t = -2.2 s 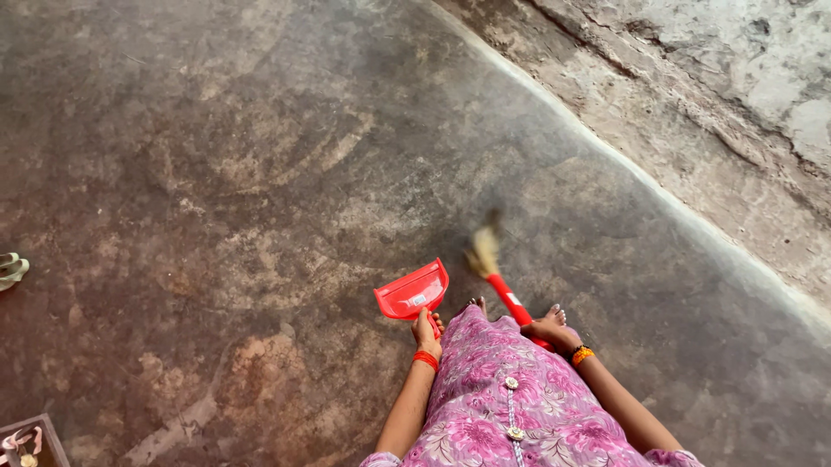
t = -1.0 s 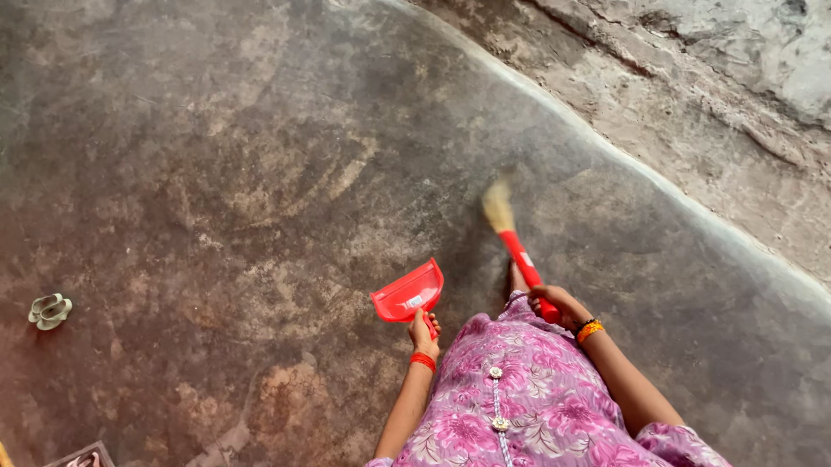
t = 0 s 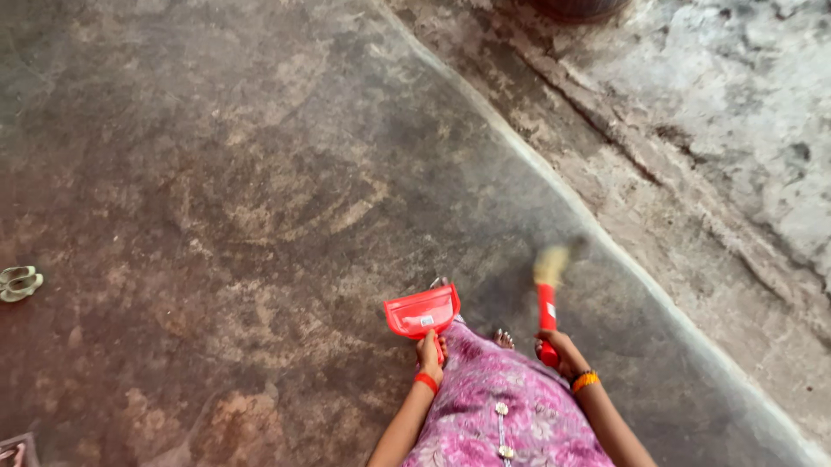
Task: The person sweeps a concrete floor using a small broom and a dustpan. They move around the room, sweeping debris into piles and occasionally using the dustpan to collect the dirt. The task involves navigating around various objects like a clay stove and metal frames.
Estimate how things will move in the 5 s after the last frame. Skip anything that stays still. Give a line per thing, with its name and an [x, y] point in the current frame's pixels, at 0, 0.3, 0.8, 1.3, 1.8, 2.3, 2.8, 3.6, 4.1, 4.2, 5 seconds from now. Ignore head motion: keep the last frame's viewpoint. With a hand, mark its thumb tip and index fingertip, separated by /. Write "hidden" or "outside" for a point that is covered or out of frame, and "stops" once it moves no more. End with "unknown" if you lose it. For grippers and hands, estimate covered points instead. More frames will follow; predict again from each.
red plastic dustpan: [423, 314] [407, 281] [404, 220] [362, 227] [359, 216] [362, 179] [368, 155] [347, 155] [318, 120] [310, 121] [284, 140]
red-handled grass broom: [547, 301] [463, 274] [530, 228] [416, 220] [461, 174] [443, 162] [439, 107] [391, 117] [409, 54] [417, 49] [326, 68]
left hand: [432, 322]/[437, 330] [415, 287]/[418, 297] [408, 230]/[413, 238] [370, 233]/[375, 240] [367, 223]/[372, 229] [369, 185]/[376, 191] [377, 160]/[384, 165] [354, 159]/[361, 164] [325, 123]/[332, 129] [317, 124]/[325, 129] [292, 141]/[300, 143]
right hand: [532, 328]/[536, 331] [499, 317]/[497, 321] [504, 262]/[506, 266] [440, 254]/[437, 261] [460, 211]/[460, 215] [446, 189]/[450, 193] [463, 136]/[460, 140] [420, 141]/[423, 145] [411, 85]/[415, 88] [410, 82]/[415, 84] [359, 85]/[358, 91]

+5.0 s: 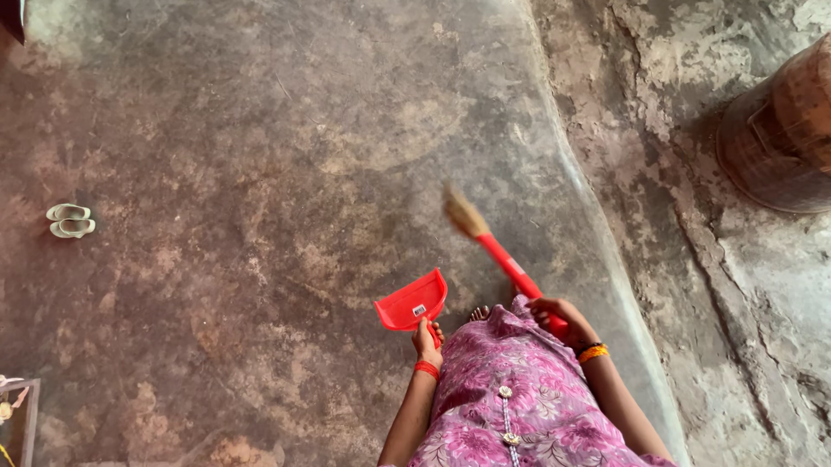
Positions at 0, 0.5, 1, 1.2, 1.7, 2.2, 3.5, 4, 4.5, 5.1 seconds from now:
red plastic dustpan: [413, 304] [412, 287] [414, 233] [417, 204] [433, 198] [425, 172] [395, 98] [385, 91] [394, 27] [393, 18]
red-handled grass broom: [497, 253] [579, 241] [468, 216] [498, 176] [592, 155] [486, 133] [456, 62] [513, 39] outside outside
left hand: [422, 310]/[429, 315] [419, 296]/[426, 301] [422, 239]/[430, 245] [426, 213]/[433, 218] [442, 205]/[449, 211] [433, 178]/[439, 185] [402, 104]/[407, 112] [392, 95]/[398, 101] [402, 33]/[407, 41] [401, 23]/[408, 30]
right hand: [533, 301]/[526, 303] [553, 258]/[551, 261] [512, 239]/[514, 244] [529, 210]/[529, 214] [555, 169]/[556, 172] [523, 156]/[530, 158] [485, 95]/[480, 97] [497, 57]/[500, 61] [495, 3]/[493, 6] outside/[491, 1]

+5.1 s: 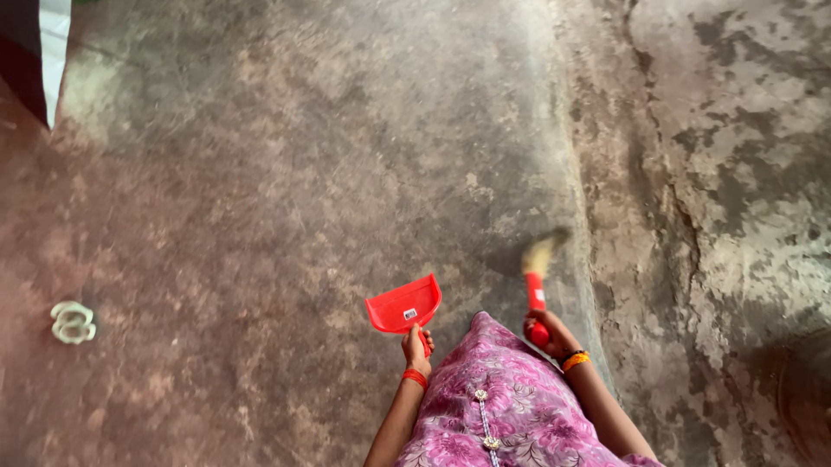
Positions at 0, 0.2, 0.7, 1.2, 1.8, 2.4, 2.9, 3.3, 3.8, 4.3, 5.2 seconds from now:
red plastic dustpan: [405, 306] [403, 314] [410, 284] [398, 222] [394, 186] [393, 180] [413, 108] [425, 121] [429, 90] [429, 99] [410, 26]
red-handled grass broom: [535, 287] [479, 288] [539, 232] [512, 210] [473, 171] [509, 155] [474, 91] [562, 72] [481, 78] [567, 49] [475, 1]
left hand: [414, 316]/[421, 323] [411, 324]/[419, 330] [418, 293]/[425, 301] [406, 229]/[411, 236] [401, 195]/[405, 202] [400, 186]/[406, 193] [421, 116]/[425, 124] [433, 128]/[438, 134] [436, 97]/[440, 105] [436, 106]/[441, 113] [415, 33]/[418, 42]
right hand: [523, 308]/[524, 311] [498, 318]/[504, 319] [539, 278]/[538, 280] [501, 246]/[506, 248] [488, 215]/[488, 217] [492, 183]/[493, 187] [500, 126]/[502, 128] [530, 105]/[531, 107] [514, 103]/[514, 107] [545, 80]/[546, 82] [489, 34]/[492, 34]

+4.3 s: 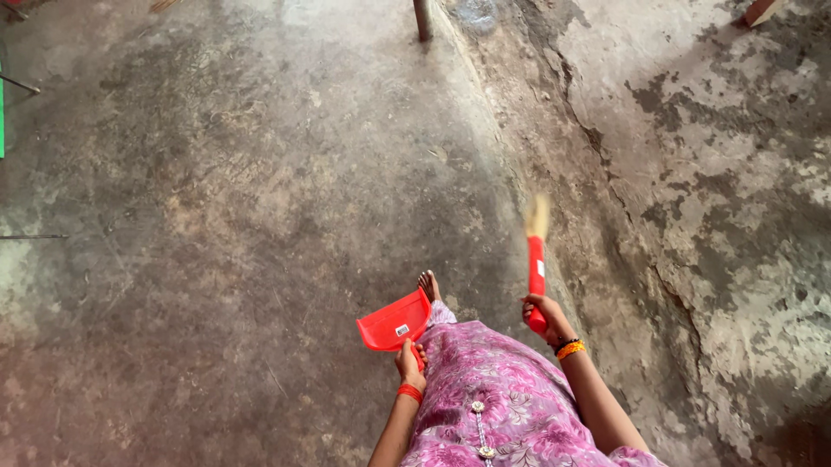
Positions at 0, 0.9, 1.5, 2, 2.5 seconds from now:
red plastic dustpan: [396, 323] [355, 237] [331, 243] [322, 176] [329, 166]
red-handled grass broom: [536, 256] [422, 209] [437, 182] [382, 140] [447, 95]
left hand: [405, 331]/[413, 336] [363, 246]/[369, 253] [339, 249]/[346, 255] [332, 182]/[338, 188] [337, 170]/[345, 174]
right hand: [521, 294]/[522, 296] [446, 250]/[450, 252] [427, 212]/[430, 215] [414, 160]/[415, 163] [432, 118]/[436, 122]

